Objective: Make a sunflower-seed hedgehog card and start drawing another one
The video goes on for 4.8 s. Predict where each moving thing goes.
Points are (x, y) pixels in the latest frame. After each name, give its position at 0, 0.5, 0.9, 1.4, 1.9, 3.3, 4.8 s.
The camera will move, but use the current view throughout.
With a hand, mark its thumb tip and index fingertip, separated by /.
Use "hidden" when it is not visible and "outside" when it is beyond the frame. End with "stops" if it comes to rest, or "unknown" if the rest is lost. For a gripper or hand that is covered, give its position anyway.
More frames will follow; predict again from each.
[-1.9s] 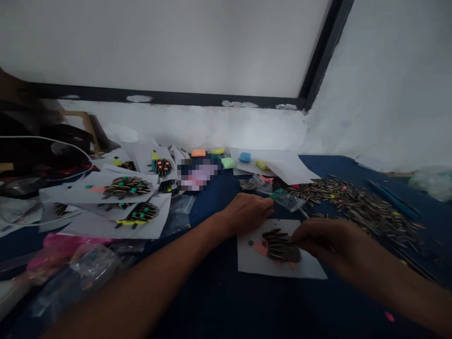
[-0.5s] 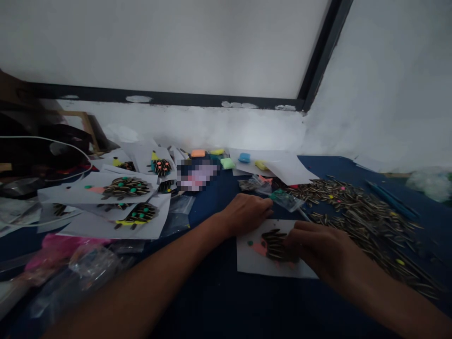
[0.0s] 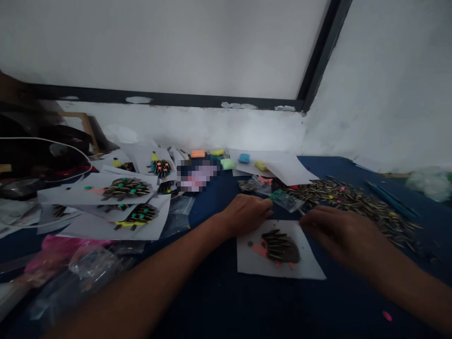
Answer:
striped sunflower seed: hidden hidden hidden (316, 220) (308, 225) (297, 247) (284, 252)

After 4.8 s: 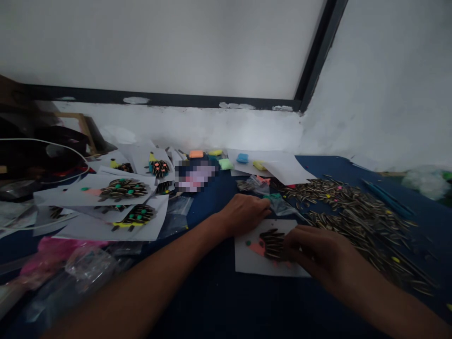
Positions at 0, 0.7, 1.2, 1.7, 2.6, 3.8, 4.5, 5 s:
left hand: (270, 211)/(262, 213) (269, 211)/(263, 213) (269, 212)/(262, 213) (270, 212)/(263, 214) (269, 211)/(262, 214) (264, 209)/(274, 209) (265, 208)/(276, 201) (265, 208)/(274, 199)
right hand: (285, 247)/(287, 259) (293, 237)/(293, 247) (323, 219)/(318, 225) (315, 220)/(304, 219) (311, 217)/(309, 224) (321, 212)/(316, 216) (316, 214)/(314, 218) (316, 215)/(319, 221)

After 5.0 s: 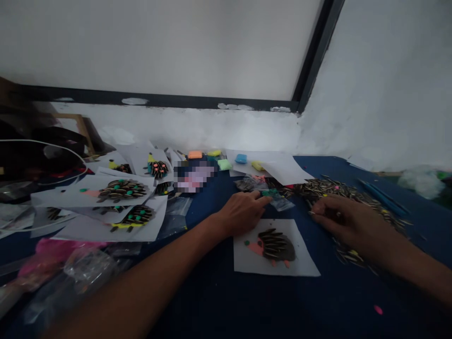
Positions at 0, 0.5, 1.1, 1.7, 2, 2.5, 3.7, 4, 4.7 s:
striped sunflower seed: (311, 213) (296, 231) (296, 236) (284, 250) (282, 252) (281, 254) hidden hidden hidden
striped sunflower seed: hidden hidden hidden hidden hidden hidden hidden (320, 215) (311, 210)
left hand: (263, 208)/(272, 199) (263, 208)/(271, 200) (263, 208)/(271, 200) (263, 208)/(270, 201) (264, 208)/(269, 201) (263, 208)/(270, 201) (265, 208)/(263, 208) (266, 208)/(260, 211) (266, 209)/(261, 211)
right hand: (313, 214)/(316, 220) (299, 228)/(300, 232) (302, 233)/(297, 238) (290, 249)/(282, 257) (286, 249)/(282, 257) (284, 249)/(281, 260) (326, 211)/(319, 217) (329, 213)/(320, 216) (313, 208)/(311, 214)

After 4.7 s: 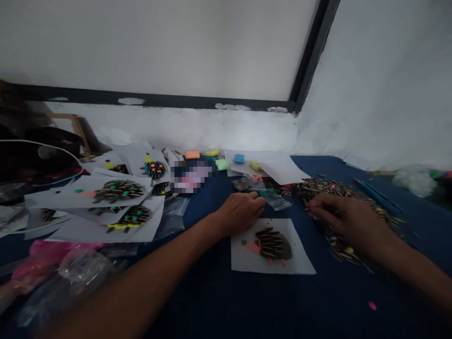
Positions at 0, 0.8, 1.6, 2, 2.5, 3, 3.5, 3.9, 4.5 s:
striped sunflower seed: (307, 209) (283, 230) (276, 233) (275, 234) hidden hidden hidden hidden hidden
striped sunflower seed: hidden hidden hidden hidden hidden hidden (314, 217) (304, 215) (286, 235)
right hand: (310, 207)/(308, 213) (293, 229)/(285, 231) (287, 228)/(278, 236) (284, 228)/(278, 238) (294, 218)/(283, 222) (320, 214)/(313, 217) (322, 215)/(315, 219) (307, 214)/(308, 220) (292, 234)/(290, 243)

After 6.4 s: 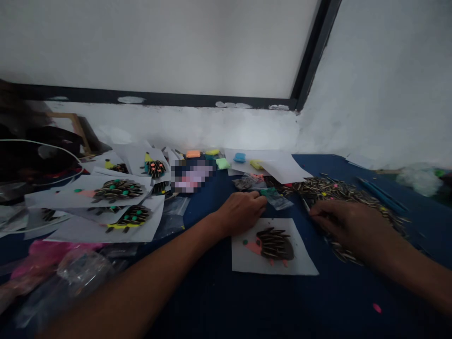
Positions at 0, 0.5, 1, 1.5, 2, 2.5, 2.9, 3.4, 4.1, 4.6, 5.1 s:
striped sunflower seed: hidden hidden hidden hidden (314, 219) (297, 236) (287, 238) (284, 238) hidden hidden hidden
right hand: (314, 215)/(310, 220) (323, 219)/(314, 222) (320, 218)/(314, 220) (325, 220)/(322, 227) (319, 219)/(320, 224) (299, 233)/(298, 238) (297, 235)/(288, 241) (292, 233)/(286, 243) (300, 225)/(297, 232) (326, 228)/(324, 236) (325, 227)/(325, 235)

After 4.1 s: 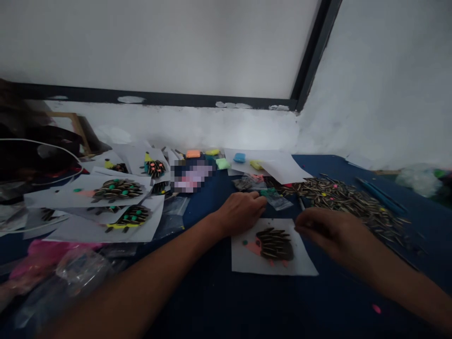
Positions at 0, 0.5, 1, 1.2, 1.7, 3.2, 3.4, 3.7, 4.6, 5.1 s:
striped sunflower seed: hidden hidden (316, 222) (314, 212) (298, 229) (284, 239) (283, 241) (283, 241) hidden hidden
right hand: (299, 226)/(297, 232) (326, 229)/(324, 236) (324, 227)/(325, 235) (318, 217)/(317, 221) (302, 229)/(295, 232) (293, 238)/(286, 249) (290, 238)/(285, 251) (289, 238)/(282, 247) (332, 230)/(327, 240) (326, 216)/(324, 219)

